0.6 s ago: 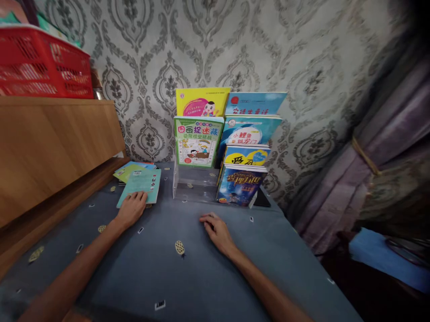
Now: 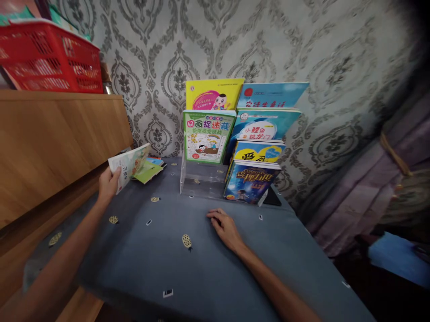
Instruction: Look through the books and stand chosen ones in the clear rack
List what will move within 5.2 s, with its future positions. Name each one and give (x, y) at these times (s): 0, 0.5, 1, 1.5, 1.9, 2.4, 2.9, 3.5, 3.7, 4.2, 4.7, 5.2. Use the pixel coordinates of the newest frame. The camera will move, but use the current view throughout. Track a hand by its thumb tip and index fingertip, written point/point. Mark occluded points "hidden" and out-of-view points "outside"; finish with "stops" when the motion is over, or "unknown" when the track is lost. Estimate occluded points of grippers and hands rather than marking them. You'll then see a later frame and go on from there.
teal and white Journey to the West book: (130, 165) (155, 222) (152, 221) (152, 221) (152, 221) (153, 221) (194, 241) (201, 243) stops
small lime green book: (146, 172) (146, 172) (135, 172) (127, 165) (142, 164) stops
left hand: (120, 167)/(121, 167) (151, 235)/(158, 228) (142, 188)/(153, 183) (134, 170)/(137, 167) (158, 171)/(160, 169) (152, 198)/(153, 192) (180, 210)/(183, 201) (180, 212)/(186, 203) (180, 211)/(186, 203) (182, 212)/(188, 207) (183, 212)/(188, 208) (191, 215)/(201, 213)
right hand: (212, 219)/(204, 218) (212, 219)/(204, 217) (213, 218)/(204, 217) (213, 218)/(204, 217) (213, 219)/(205, 218) (210, 222)/(201, 220) (210, 220)/(206, 212) (185, 220)/(179, 208) (197, 221)/(196, 209) (213, 223)/(209, 212) (215, 223)/(213, 215) (223, 217)/(217, 205)

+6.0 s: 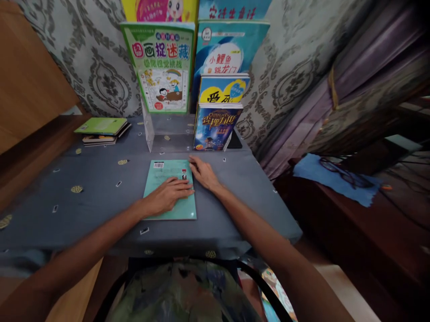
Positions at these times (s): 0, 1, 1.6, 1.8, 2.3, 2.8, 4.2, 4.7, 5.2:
teal and white Journey to the West book: (169, 189) (169, 190) (168, 188) (168, 189) (170, 189) (171, 192) (175, 167) (174, 158) (175, 172)
left hand: (178, 196)/(195, 194) (149, 168)/(158, 164) (148, 168)/(157, 165) (148, 168)/(158, 165) (149, 172)/(158, 167) (149, 177)/(158, 169) (150, 171)/(159, 170) (144, 151)/(160, 156) unknown
right hand: (190, 164)/(186, 156) (177, 175)/(171, 169) (150, 209)/(138, 205) (148, 224)/(138, 218) (159, 223)/(151, 206) (181, 225)/(175, 201) (189, 166)/(185, 164) (189, 153)/(184, 150) (188, 161)/(187, 161)

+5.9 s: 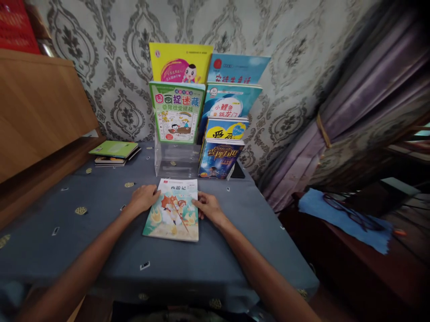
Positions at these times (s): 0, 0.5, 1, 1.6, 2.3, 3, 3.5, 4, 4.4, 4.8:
left hand: (159, 191)/(155, 196) (163, 186)/(167, 182) (162, 187)/(166, 182) (164, 188)/(171, 184) (190, 228)/(202, 231) (190, 238)/(200, 235) (151, 244)/(164, 235) (149, 245)/(158, 235) (155, 234)/(157, 236) (164, 194)/(168, 189)
right hand: (190, 200)/(190, 198) (195, 197)/(193, 192) (171, 190)/(165, 180) (194, 188)/(188, 179) (192, 188)/(188, 179) (194, 210)/(186, 200) (183, 253)/(172, 237) (178, 258)/(170, 235) (190, 247)/(180, 233) (187, 203)/(185, 192)

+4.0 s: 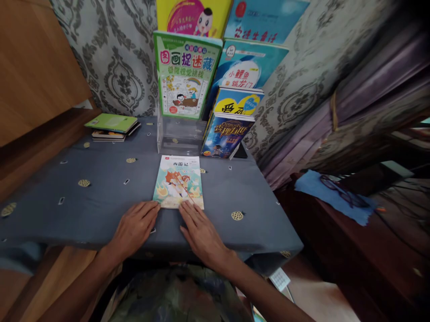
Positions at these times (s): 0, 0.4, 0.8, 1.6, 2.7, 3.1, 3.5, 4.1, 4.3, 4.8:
left hand: (155, 215)/(163, 207) (161, 205)/(162, 207) (167, 170)/(171, 166) (166, 166)/(171, 160) (168, 158)/(167, 157) (167, 159)/(164, 152) (163, 164)/(167, 157) (164, 165)/(169, 161) (183, 170)/(187, 164) (198, 192)/(202, 182)
right hand: (182, 226)/(175, 207) (194, 217)/(184, 206) (191, 179)/(188, 169) (197, 174)/(195, 162) (193, 171)/(193, 158) (190, 173)/(191, 162) (188, 173)/(189, 163) (195, 162)/(191, 155) stops

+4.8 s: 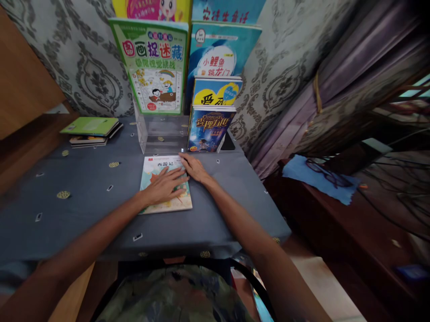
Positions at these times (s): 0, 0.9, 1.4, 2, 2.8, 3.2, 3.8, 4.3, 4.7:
teal and white Journey to the West book: (165, 183) (164, 183) (163, 184) (164, 184) (167, 182) (164, 179) (161, 149) (168, 195) (172, 203)
left hand: (185, 190)/(189, 179) (183, 213)/(189, 203) (175, 196)/(175, 198) (149, 171)/(148, 161) (152, 169)/(156, 166) (148, 166)/(155, 163) (134, 136)/(146, 137) (145, 195)/(153, 184) (150, 222)/(161, 203)
right hand: (181, 159)/(177, 154) (179, 176)/(176, 166) (180, 206)/(176, 189) (173, 189)/(173, 177) (177, 176)/(185, 166) (179, 169)/(181, 162) (180, 147)/(179, 140) (191, 196)/(183, 192) (195, 209)/(181, 207)

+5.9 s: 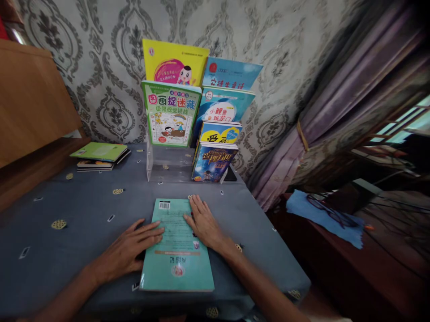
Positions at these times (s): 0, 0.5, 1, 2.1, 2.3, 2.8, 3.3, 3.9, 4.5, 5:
teal and white Journey to the West book: (176, 242) (174, 240) (174, 241) (178, 181) (176, 183) (173, 193) (173, 199) (172, 202) (167, 215) (163, 221)
left hand: (152, 261)/(165, 238) (150, 262)/(164, 240) (150, 260)/(163, 240) (148, 178)/(161, 181) (148, 174)/(159, 178) (149, 178)/(160, 183) (155, 185)/(160, 188) (154, 187)/(152, 180) (155, 193)/(155, 192) (189, 215)/(177, 208)
right hand: (184, 216)/(186, 198) (180, 256)/(182, 223) (190, 293)/(184, 257) (195, 186)/(191, 180) (195, 183)/(190, 177) (188, 186)/(183, 184) (192, 188)/(185, 190) (191, 187)/(184, 190) (188, 193)/(186, 194) (182, 201)/(177, 188)

